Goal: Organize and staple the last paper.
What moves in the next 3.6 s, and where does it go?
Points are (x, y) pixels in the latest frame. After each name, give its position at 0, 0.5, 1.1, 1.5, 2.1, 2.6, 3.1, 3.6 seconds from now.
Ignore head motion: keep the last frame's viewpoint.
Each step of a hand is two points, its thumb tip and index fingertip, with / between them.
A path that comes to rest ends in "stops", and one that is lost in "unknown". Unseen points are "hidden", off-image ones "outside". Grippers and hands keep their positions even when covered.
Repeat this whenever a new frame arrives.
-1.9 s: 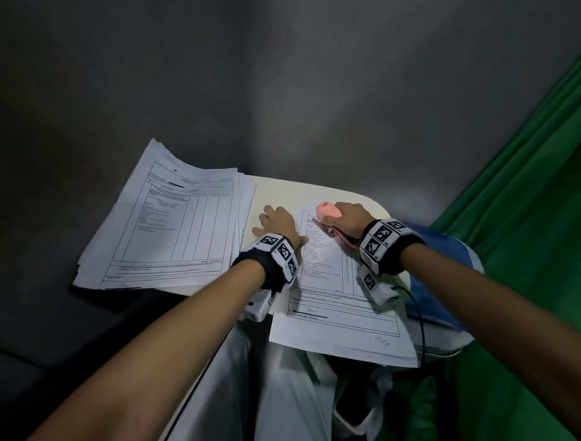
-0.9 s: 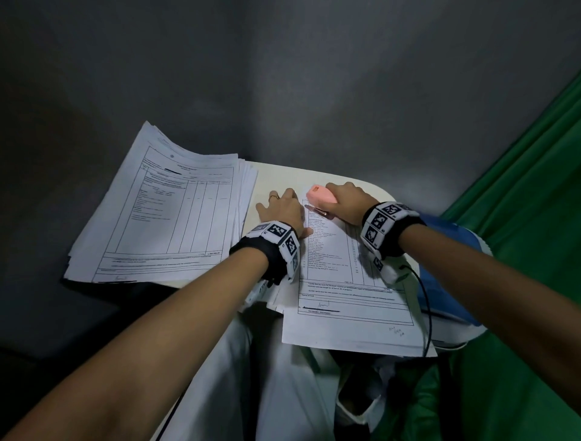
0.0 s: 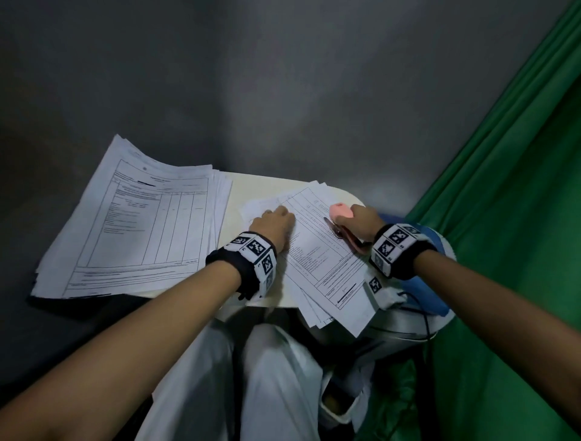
pink stapler: (343, 220) (324, 195) (319, 188) (347, 192) (342, 236) (392, 196) (377, 182) (393, 170)
thin set of printed forms: (320, 255) (326, 254) (323, 259) (324, 257) (315, 269) (338, 192) (338, 173) (350, 159)
left hand: (280, 236)/(286, 223) (287, 239)/(309, 220) (288, 236)/(308, 223) (272, 241)/(307, 223) (281, 260)/(234, 222) (276, 166)/(273, 154) (297, 142)/(271, 119) (295, 129)/(267, 93)
right hand: (341, 215)/(349, 217) (322, 194)/(330, 199) (320, 188)/(329, 195) (340, 184)/(348, 196) (331, 237)/(336, 245) (378, 196)/(378, 185) (360, 183)/(361, 167) (376, 168)/(369, 162)

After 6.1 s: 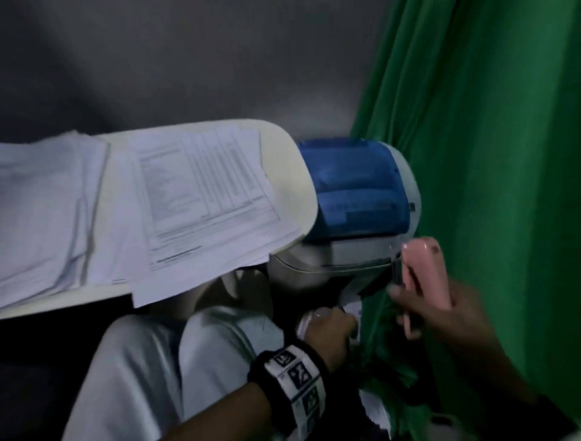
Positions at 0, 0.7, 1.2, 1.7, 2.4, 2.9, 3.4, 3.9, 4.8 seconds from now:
pink stapler: (424, 280) (249, 181) (279, 183) (290, 189) (309, 182) (284, 163) (188, 22) (198, 37) hidden
thin set of printed forms: (202, 207) (195, 200) (216, 192) (221, 211) (233, 196) (200, 169) (100, 41) (116, 53) (42, 31)
left hand: (348, 346)/(350, 334) (173, 227)/(125, 214) (115, 226)/(126, 229) (153, 223)/(136, 243) (157, 210)/(152, 177) (153, 184)/(137, 139) outside outside outside
right hand: (386, 300)/(400, 293) (240, 183)/(256, 186) (272, 179)/(287, 184) (282, 181)/(299, 187) (300, 178)/(308, 181) (269, 156)/(283, 169) (183, 51)/(201, 22) (185, 55)/(209, 22) outside

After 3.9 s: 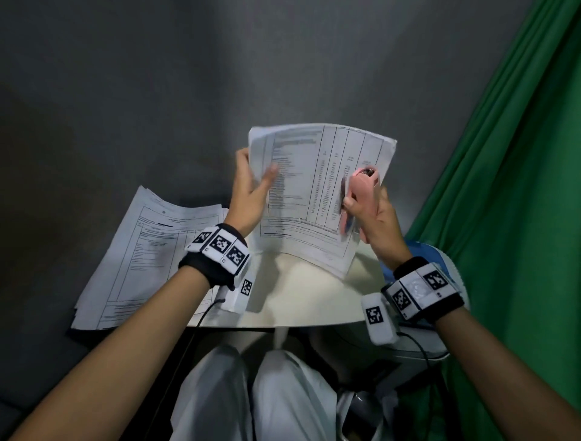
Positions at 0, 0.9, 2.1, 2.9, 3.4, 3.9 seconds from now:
pink stapler: (361, 198) (326, 84) (348, 119) (330, 253) (333, 257) (335, 262)
thin set of printed forms: (313, 195) (297, 189) (208, 233) (180, 249) (187, 252) (216, 254)
thick stack of printed forms: (147, 259) (147, 259) (147, 259) (147, 259) (196, 284) (226, 277)
left hand: (278, 165)/(264, 154) (273, 154)/(269, 163) (178, 233)/(170, 218) (156, 272)/(144, 251) (177, 277)/(115, 272) (199, 277)/(152, 261)
right hand: (343, 198)/(354, 180) (320, 64)/(316, 72) (341, 96)/(339, 109) (322, 248)/(332, 254) (313, 245)/(335, 227) (229, 268)/(270, 251)

